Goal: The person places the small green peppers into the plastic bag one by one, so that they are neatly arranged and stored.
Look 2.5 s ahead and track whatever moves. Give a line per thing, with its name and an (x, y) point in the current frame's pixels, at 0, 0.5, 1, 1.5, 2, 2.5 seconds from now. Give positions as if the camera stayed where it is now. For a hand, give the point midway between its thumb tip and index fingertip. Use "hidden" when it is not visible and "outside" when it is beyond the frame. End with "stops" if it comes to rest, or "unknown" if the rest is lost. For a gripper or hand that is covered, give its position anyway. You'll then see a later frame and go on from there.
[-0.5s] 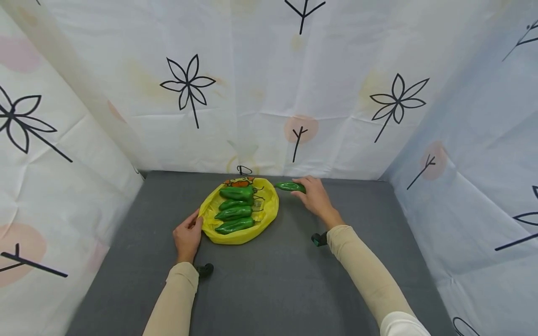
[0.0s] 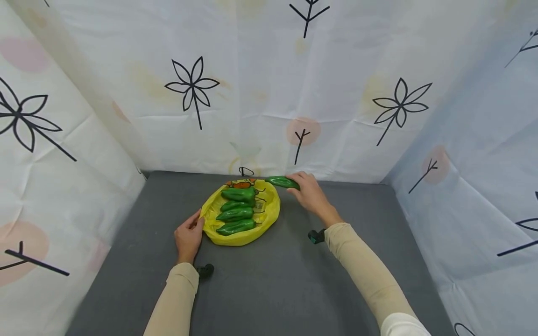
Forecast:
small green pepper: (283, 183) (269, 185) (250, 187) (240, 193) (235, 199) (234, 203)
right hand: (285, 184) (270, 186) (254, 188) (243, 194) (237, 200) (237, 204)

